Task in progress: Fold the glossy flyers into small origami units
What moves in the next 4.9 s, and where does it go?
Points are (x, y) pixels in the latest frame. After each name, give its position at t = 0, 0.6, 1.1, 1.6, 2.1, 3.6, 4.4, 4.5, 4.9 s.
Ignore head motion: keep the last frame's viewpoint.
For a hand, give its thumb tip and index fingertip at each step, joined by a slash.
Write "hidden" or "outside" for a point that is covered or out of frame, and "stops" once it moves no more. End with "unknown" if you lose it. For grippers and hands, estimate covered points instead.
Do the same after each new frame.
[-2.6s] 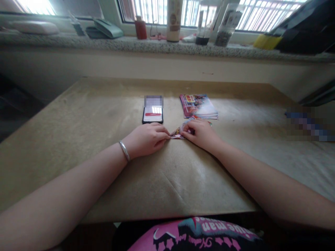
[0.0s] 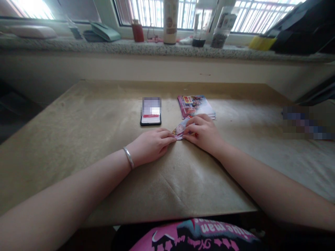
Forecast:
left hand: (170, 144)/(178, 141) (168, 145)/(178, 141) (167, 145)/(177, 141) (168, 145)/(176, 141) (170, 145)/(178, 142) (161, 144)/(169, 144) (156, 144)/(164, 146) (156, 144)/(163, 146) (162, 142)/(171, 141)
right hand: (183, 136)/(185, 135) (187, 140)/(181, 142) (196, 139)/(190, 142) (205, 140)/(200, 142) (211, 139)/(205, 143) (191, 140)/(185, 143) (191, 140)/(185, 143) (192, 140)/(186, 143) (186, 141)/(176, 140)

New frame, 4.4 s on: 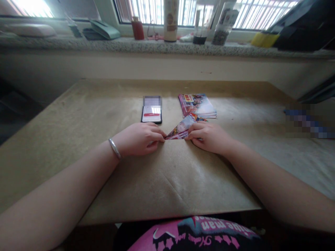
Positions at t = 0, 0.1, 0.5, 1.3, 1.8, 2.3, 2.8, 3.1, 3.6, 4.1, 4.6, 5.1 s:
partly folded glossy flyer: (183, 128) (183, 128) (182, 126) (184, 128) (187, 129) (188, 129) (186, 131) (182, 134) (178, 137) (180, 138) (180, 141) (178, 137)
left hand: (157, 143)/(165, 144) (157, 142)/(164, 144) (163, 141)/(172, 139) (163, 144)/(166, 143) (162, 147)/(163, 145) (162, 145)/(164, 145) (165, 143)/(167, 146) (167, 142)/(174, 144) (168, 143)/(176, 139) (170, 143)/(175, 136) (171, 142)/(179, 127) (167, 135)/(165, 134)
right hand: (192, 139)/(186, 141) (193, 138)/(187, 141) (187, 139)/(177, 139) (200, 137)/(189, 141) (210, 134)/(202, 141) (215, 134)/(208, 141) (198, 131)/(195, 128) (194, 132)/(189, 129) (189, 133)/(185, 129) (194, 135)/(196, 140) (192, 145)/(188, 141) (192, 147)/(189, 139)

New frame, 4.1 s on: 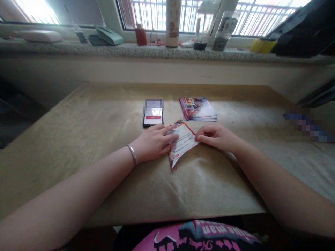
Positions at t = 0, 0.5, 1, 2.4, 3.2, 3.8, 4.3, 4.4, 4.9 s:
partly folded glossy flyer: (182, 141) (182, 143) (180, 140) (182, 135) (182, 132) (181, 130) stops
left hand: (172, 146)/(178, 138) (173, 145)/(181, 130) (170, 138)/(168, 137) (171, 147)/(180, 149) (169, 143)/(181, 147) (177, 159)/(186, 146) (180, 159)/(189, 145) stops
right hand: (196, 138)/(198, 143) (194, 148)/(190, 144) (194, 150)/(191, 142) (196, 136)/(190, 136) (199, 136)/(198, 138) (196, 129)/(195, 127) (196, 127)/(196, 128) (197, 127)/(197, 128) (193, 130)/(192, 131)

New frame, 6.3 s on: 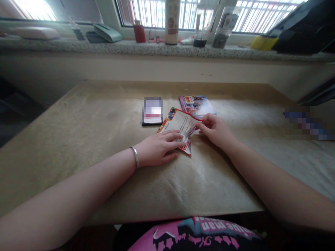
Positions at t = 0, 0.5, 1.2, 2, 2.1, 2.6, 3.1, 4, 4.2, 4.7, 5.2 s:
partly folded glossy flyer: (180, 128) (179, 127) (182, 131) (179, 133) (179, 133) (179, 131) (179, 129) (181, 138) stops
left hand: (177, 154)/(187, 146) (178, 150)/(180, 145) (177, 154)/(185, 145) (179, 155)/(188, 148) (179, 155)/(188, 148) (178, 152)/(188, 146) (181, 149)/(185, 148) (180, 153)/(187, 126) (182, 158)/(184, 121) (179, 149)/(183, 118) (178, 148)/(184, 119)
right hand: (194, 125)/(201, 126) (193, 133)/(197, 132) (196, 136)/(200, 137) (190, 133)/(193, 133) (190, 134)/(192, 133) (190, 133)/(191, 132) (189, 130)/(193, 121) (187, 134)/(188, 132) (188, 136)/(189, 134) (187, 134)/(184, 134) (186, 132)/(182, 133)

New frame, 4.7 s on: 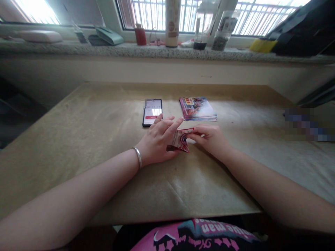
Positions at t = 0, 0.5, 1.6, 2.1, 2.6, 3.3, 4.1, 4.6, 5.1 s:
partly folded glossy flyer: (180, 139) (179, 139) (176, 130) (177, 130) (178, 130) (186, 129) (180, 132) (179, 131) (181, 127)
left hand: (180, 150)/(183, 120) (178, 149)/(184, 121) (181, 142)/(177, 119) (177, 140)/(175, 116) (179, 141)/(175, 114) (174, 137)/(182, 129) (177, 145)/(179, 142) (182, 152)/(186, 144) (186, 147)/(190, 138)
right hand: (187, 136)/(184, 136) (186, 134)/(182, 135) (184, 138)/(180, 126) (187, 137)/(186, 126) (192, 135)/(188, 135) (198, 138)/(197, 138) (190, 129)/(195, 122) (189, 127)/(194, 122) (193, 124)/(197, 119)

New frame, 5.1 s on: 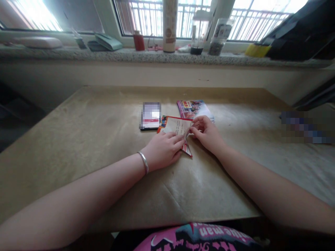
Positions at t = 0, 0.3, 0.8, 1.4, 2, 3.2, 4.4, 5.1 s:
partly folded glossy flyer: (177, 131) (177, 133) (177, 132) (178, 133) (179, 133) (175, 132) (181, 125) (181, 127)
left hand: (183, 151)/(186, 142) (179, 153)/(182, 148) (177, 151)/(175, 148) (172, 147)/(179, 130) (177, 149)/(181, 123) (179, 138)/(173, 116) (179, 134)/(178, 131) (180, 135)/(179, 133)
right hand: (190, 128)/(193, 123) (190, 129)/(193, 125) (188, 129)/(193, 128) (186, 134)/(190, 132) (183, 134)/(186, 128) (183, 140)/(178, 130) (191, 135)/(185, 130) (190, 135)/(186, 134)

